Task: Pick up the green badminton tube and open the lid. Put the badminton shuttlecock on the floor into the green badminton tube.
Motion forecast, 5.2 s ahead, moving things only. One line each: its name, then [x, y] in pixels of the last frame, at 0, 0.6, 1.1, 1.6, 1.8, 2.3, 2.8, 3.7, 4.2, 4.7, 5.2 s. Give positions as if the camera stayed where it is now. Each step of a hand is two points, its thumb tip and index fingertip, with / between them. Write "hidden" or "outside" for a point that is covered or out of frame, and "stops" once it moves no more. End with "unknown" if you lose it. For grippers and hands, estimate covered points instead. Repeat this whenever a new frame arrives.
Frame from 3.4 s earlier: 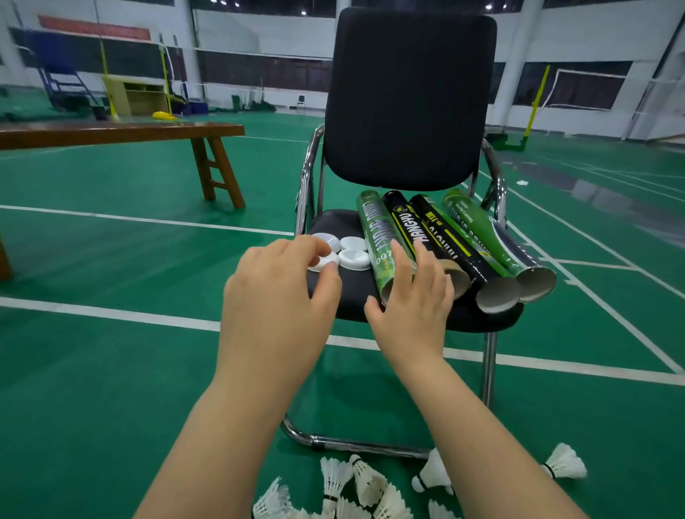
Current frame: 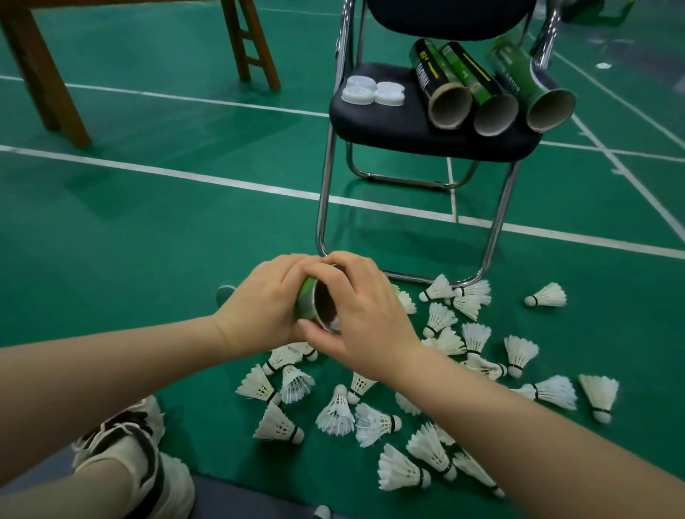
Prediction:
green badminton tube: [280, 299] [260, 288] [267, 291] [267, 298] [259, 308] [276, 306] [271, 308] [226, 306] [229, 304] [251, 304] [260, 310]
white feather shuttlecock: [362, 385] [362, 385] [359, 376] [360, 350] [369, 306] hidden hidden hidden hidden hidden hidden
white feather shuttlecock: hidden [342, 306] [342, 306] [342, 306] [342, 306] [342, 306] [342, 306] [342, 306] [343, 305] [344, 281] hidden
left hand: [313, 324]/[320, 258] [309, 315]/[304, 262] [307, 307]/[301, 259] [311, 316]/[306, 269] [313, 324]/[311, 279] [341, 312]/[334, 267] [326, 333]/[330, 290] [293, 308]/[284, 270] [296, 303]/[288, 266] [319, 305]/[313, 267] [320, 323]/[318, 286]
right hand: [302, 315]/[311, 266] [379, 341]/[383, 338] [360, 356]/[368, 362] [373, 338]/[375, 345] [383, 290]/[380, 302] [347, 267]/[342, 278] [309, 307]/[310, 313] [320, 314]/[329, 284] [346, 301]/[350, 294] [358, 279]/[345, 286] [306, 313]/[302, 319]

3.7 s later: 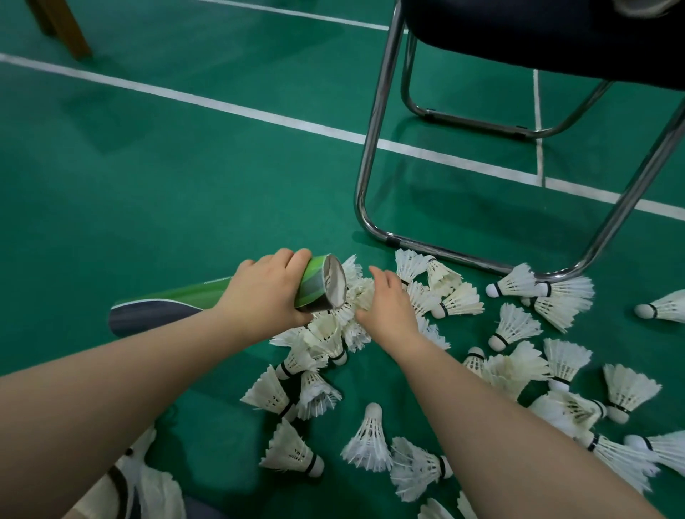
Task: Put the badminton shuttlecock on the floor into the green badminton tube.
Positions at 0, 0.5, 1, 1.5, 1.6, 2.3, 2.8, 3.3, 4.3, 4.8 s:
green badminton tube: [227, 301] [232, 298] [262, 301] [273, 310] [279, 312] [290, 306] [311, 304] [322, 316] [341, 359] [351, 354]
white feather shuttlecock: [362, 294] [393, 308] [400, 284] hidden hidden hidden hidden hidden hidden hidden
white feather shuttlecock: [460, 302] [460, 302] [460, 302] [460, 302] [460, 302] [460, 302] [455, 291] [481, 294] hidden hidden
left hand: [322, 305]/[312, 249] [328, 299]/[319, 244] [360, 306]/[354, 249] [360, 332]/[359, 276] [365, 345]/[369, 287] [389, 315]/[384, 260] [412, 316]/[409, 251] [429, 327]/[425, 265] [454, 385]/[456, 312] [460, 370]/[460, 298]
right hand: [357, 306]/[371, 266] [396, 298]/[401, 286] [422, 275]/[401, 284] [342, 329]/[334, 329] [336, 337]/[330, 338] [487, 293]/[483, 290] [465, 290]/[472, 288] [491, 286]/[486, 317] [513, 296]/[503, 312] [507, 397]/[498, 340]

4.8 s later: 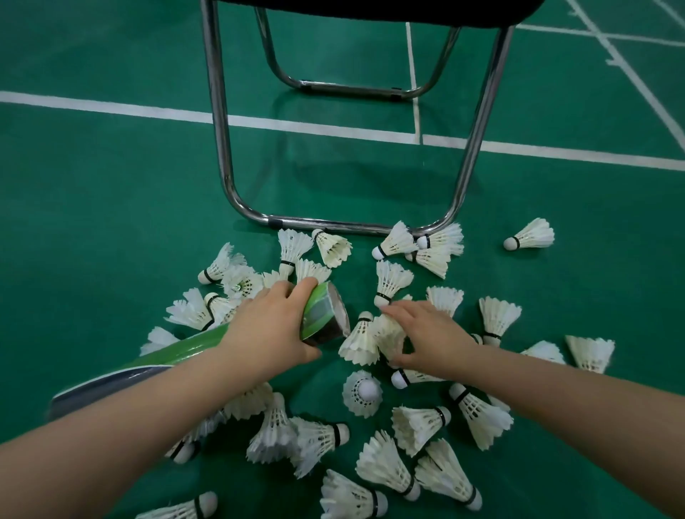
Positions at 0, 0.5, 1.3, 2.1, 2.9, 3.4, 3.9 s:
green badminton tube: [201, 358] [213, 354] [232, 359] [237, 360] [222, 354] [214, 353] [232, 362]
white feather shuttlecock: [390, 337] [384, 337] [394, 290] hidden hidden hidden hidden
white feather shuttlecock: [361, 340] [361, 340] [361, 340] hidden [358, 338] [373, 311] [379, 304]
left hand: [327, 344]/[319, 272] [336, 343]/[330, 273] [359, 343]/[348, 267] [367, 344]/[349, 268] [331, 333]/[313, 262] [330, 327]/[313, 257] [359, 346]/[349, 268]
right hand: [387, 356]/[375, 303] [374, 346]/[359, 310] [410, 255]/[399, 275] [348, 354]/[337, 340] [360, 361]/[355, 312] [388, 306]/[378, 311] [360, 310]/[359, 300]

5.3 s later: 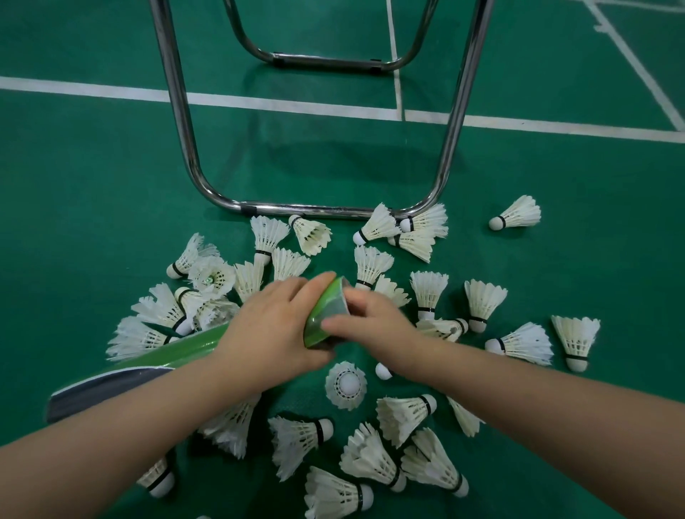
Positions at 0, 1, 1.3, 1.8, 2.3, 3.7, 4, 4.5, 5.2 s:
green badminton tube: [201, 358] [209, 365] [209, 366] [213, 367] [260, 329] [248, 343] [246, 347] [246, 340] [233, 334]
white feather shuttlecock: [392, 291] [392, 284] [378, 284] hidden hidden hidden hidden hidden hidden
white feather shuttlecock: [414, 244] [414, 244] [414, 244] [414, 244] hidden [398, 261] [390, 261] hidden hidden
left hand: [346, 348]/[340, 266] [349, 343]/[335, 258] [350, 342]/[336, 258] [355, 347]/[342, 263] [378, 308]/[367, 235] [376, 315]/[364, 247] [377, 317]/[365, 242] [376, 318]/[366, 236] [360, 295]/[340, 223]
right hand: [319, 329]/[313, 328] [406, 270]/[405, 281] [389, 272]/[385, 285] [358, 351]/[328, 341] [391, 245]/[386, 252] [405, 260]/[405, 244] [388, 273]/[389, 241] [401, 315]/[365, 301] [419, 236]/[413, 238]

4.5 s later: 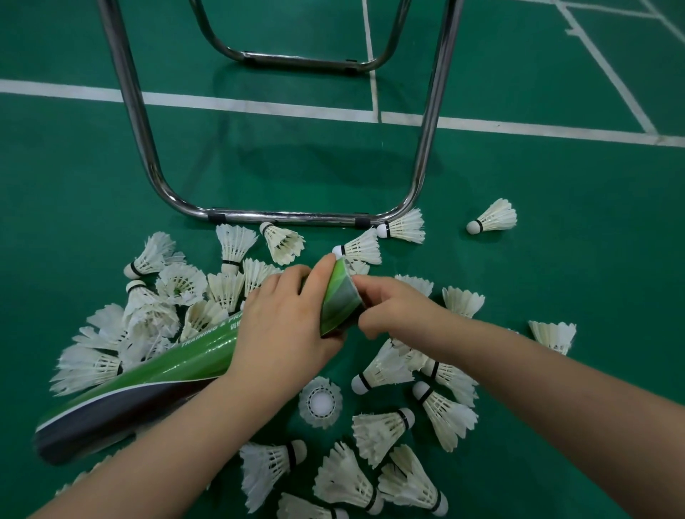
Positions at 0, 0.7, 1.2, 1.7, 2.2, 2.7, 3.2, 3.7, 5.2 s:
green badminton tube: [198, 366] [186, 359] [185, 357] [182, 358] [181, 360] [189, 364] [207, 358] [212, 362] [187, 397]
white feather shuttlecock: [402, 227] [402, 227] [402, 227] [402, 227] [397, 237] [401, 246] [411, 241] stops
white feather shuttlecock: [414, 287] [414, 287] [414, 287] [414, 287] [414, 287] [414, 287] [400, 290] [395, 295] [395, 295]
white feather shuttlecock: [416, 345] [416, 345] [416, 345] [416, 345] [416, 345] [416, 345] [416, 345] [416, 359] [417, 345]
left hand: [344, 334]/[330, 248] [328, 309]/[305, 233] [330, 310]/[305, 232] [328, 311]/[303, 232] [325, 311]/[301, 233] [331, 321]/[308, 241] [341, 324]/[319, 242] [347, 335]/[330, 251] [341, 367]/[331, 277]
right hand: [366, 333]/[331, 316] [391, 243]/[386, 245] [376, 241]/[361, 237] [421, 227]/[421, 216] [410, 239]/[407, 228] [403, 267]/[416, 228] [409, 269]/[400, 269] [402, 369]/[392, 346] [386, 437]/[367, 403]

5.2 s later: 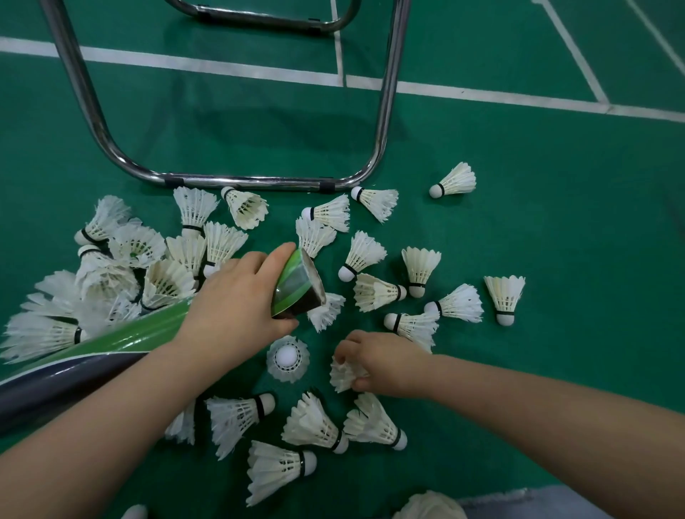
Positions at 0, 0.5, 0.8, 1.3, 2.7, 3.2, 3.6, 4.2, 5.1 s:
green badminton tube: [150, 345] [126, 370] [108, 377] [109, 388] [217, 304] [195, 312] [186, 329] [187, 327] [199, 331]
white feather shuttlecock: [345, 372] [340, 361] [341, 301] hidden hidden hidden hidden hidden hidden
white feather shuttlecock: [378, 292] [378, 292] [378, 292] [378, 292] [371, 297] [395, 282] [363, 248] hidden hidden
left hand: [304, 315]/[291, 230] [297, 335]/[288, 247] [285, 336]/[271, 248] [291, 347]/[278, 255] [342, 293]/[336, 214] [328, 296]/[320, 216] [332, 303]/[320, 223] [340, 306]/[333, 224] [337, 311]/[326, 233]
right hand: [351, 382]/[333, 354] [347, 340]/[353, 352] [366, 275]/[355, 300] [289, 292]/[274, 315] [384, 288]/[355, 279] [395, 260]/[396, 261] [378, 232]/[380, 229] [315, 290]/[300, 293] [413, 260]/[423, 246]

